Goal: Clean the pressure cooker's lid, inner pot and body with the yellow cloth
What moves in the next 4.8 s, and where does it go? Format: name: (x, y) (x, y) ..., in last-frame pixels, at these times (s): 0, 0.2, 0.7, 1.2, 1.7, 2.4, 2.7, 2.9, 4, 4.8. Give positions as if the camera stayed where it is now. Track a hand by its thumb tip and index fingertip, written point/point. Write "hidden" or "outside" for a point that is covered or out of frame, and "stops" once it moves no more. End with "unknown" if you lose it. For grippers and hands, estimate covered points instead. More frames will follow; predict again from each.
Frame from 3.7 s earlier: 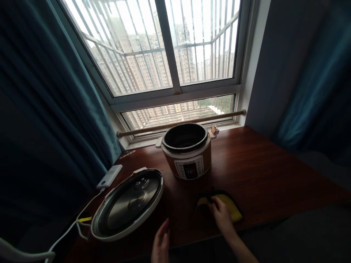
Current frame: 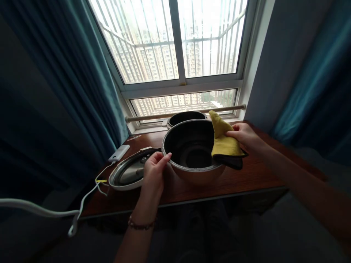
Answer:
yellow cloth with black trim: (225, 142) (226, 159) (223, 163) (221, 164) (223, 165) (217, 170) (217, 173) (217, 172) (215, 171) (218, 169)
inner pot, black inside and gold outside: (194, 151) (196, 166) (197, 170) (195, 170) (196, 170) stops
left hand: (171, 154)/(166, 158) (177, 174)/(172, 178) (181, 178)/(176, 183) (180, 179)/(177, 183) (184, 185)/(178, 180) (198, 190)/(196, 188) (188, 165)/(186, 164) (194, 138)/(185, 140) (194, 138)/(190, 139) (196, 198)/(196, 178)
right hand: (224, 137)/(227, 136) (224, 149)/(226, 147) (221, 154)/(223, 153) (219, 155)/(221, 155) (222, 153)/(220, 145) (208, 180)/(212, 187) (203, 181)/(208, 190) (205, 181)/(208, 190) (205, 181)/(208, 190) (213, 182)/(216, 187)

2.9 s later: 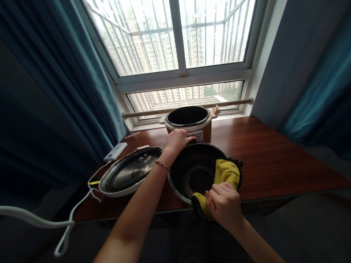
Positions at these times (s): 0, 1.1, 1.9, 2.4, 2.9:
yellow cloth with black trim: (222, 181) (221, 180) (224, 177) (222, 162) (195, 154)
left hand: (195, 138)/(185, 140) (195, 138)/(190, 139) (196, 219)/(196, 189) (196, 214)/(199, 208) (194, 207)/(200, 207)
right hand: (208, 192)/(212, 202) (208, 192)/(211, 203) (218, 193)/(221, 200) (217, 155)/(207, 143) (187, 150)/(188, 148)

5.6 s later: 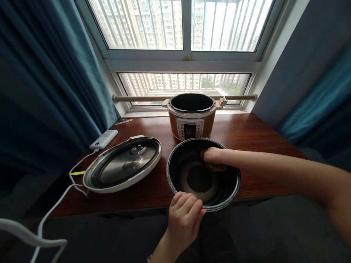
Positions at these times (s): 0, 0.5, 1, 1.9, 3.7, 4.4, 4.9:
yellow cloth with black trim: (215, 165) hidden hidden (184, 202) (175, 152) (176, 187) (184, 188)
inner pot, black inside and gold outside: (203, 175) (203, 173) (204, 175) (207, 177) (211, 177) stops
left hand: (201, 208)/(205, 205) (201, 208)/(205, 204) (202, 208)/(205, 199) (227, 225)/(217, 196) (177, 173)/(178, 174) (209, 202)/(219, 212) (195, 183)/(197, 181)

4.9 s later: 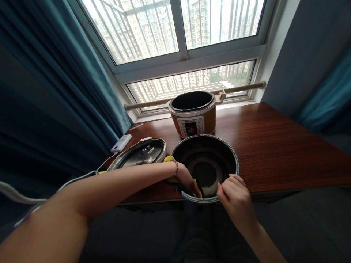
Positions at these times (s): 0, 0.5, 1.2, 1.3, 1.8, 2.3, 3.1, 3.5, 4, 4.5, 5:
yellow cloth with black trim: (186, 183) (179, 153) (202, 183) (198, 186) (178, 155) (164, 187) (175, 195) (168, 218) (239, 209) (304, 201) (274, 190)
inner pot, black inside and gold outside: (204, 168) (205, 168) (203, 168) (203, 169) (202, 170) (200, 171) (199, 174) (195, 176) (199, 173) (192, 166) (210, 167)
left hand: (198, 177)/(199, 176) (188, 168)/(194, 166) (199, 190)/(216, 195) (195, 193)/(211, 199) (186, 175)/(180, 180) (177, 190)/(179, 202) (174, 193)/(178, 202) (158, 207)/(162, 198) (220, 203)/(220, 194) (213, 173)/(212, 180) (184, 166)/(189, 166)
right hand: (219, 185)/(223, 198) (220, 185)/(223, 197) (220, 185)/(223, 197) (220, 185)/(223, 198) (220, 186)/(223, 200) (220, 186)/(223, 200) (211, 204)/(218, 199) outside/(186, 217) unknown

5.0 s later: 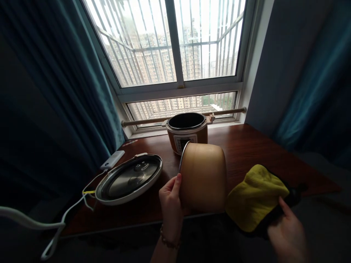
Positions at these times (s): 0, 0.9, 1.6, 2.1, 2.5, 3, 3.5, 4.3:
yellow cloth with black trim: (258, 199) (256, 176) (210, 154) (210, 155) (214, 165) (217, 184) (211, 161) (217, 165)
left hand: (181, 176)/(185, 177) (187, 185)/(190, 188) (191, 211)/(192, 203) (190, 217)/(196, 209) (182, 210)/(187, 193) (185, 202)/(193, 194) (192, 209)/(192, 197) (192, 203)/(192, 186)
right hand: (277, 196)/(266, 189) (244, 196)/(252, 181) (208, 166)/(206, 152) (218, 167)/(213, 153) (219, 183)/(216, 165) (193, 194)/(190, 173) (211, 176)/(205, 162) (219, 181)/(221, 164)

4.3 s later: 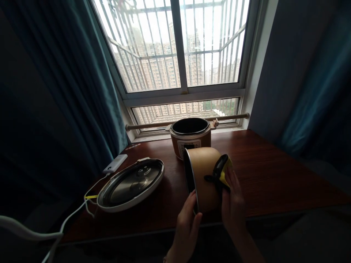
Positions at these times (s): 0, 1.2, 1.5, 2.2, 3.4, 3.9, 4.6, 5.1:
yellow cloth with black trim: (223, 172) (221, 167) (222, 173) (210, 186) (213, 168) (224, 179) (210, 169) (229, 161)
inner pot, black inside and gold outside: (206, 179) (207, 180) (207, 181) (208, 181) (207, 185) (207, 188) stops
left hand: (197, 213)/(197, 194) (193, 221)/(199, 208) (195, 217)/(199, 202) (203, 230)/(208, 217) (192, 223)/(198, 211) (204, 235)/(210, 223) (208, 212)/(217, 204) (226, 153)/(225, 147)
right hand: (225, 190)/(227, 172) (225, 177)/(223, 162) (222, 188)/(221, 171) (206, 198)/(200, 178) (211, 173)/(208, 160) (224, 162)/(219, 154) (222, 176)/(208, 173) (234, 168)/(236, 156)

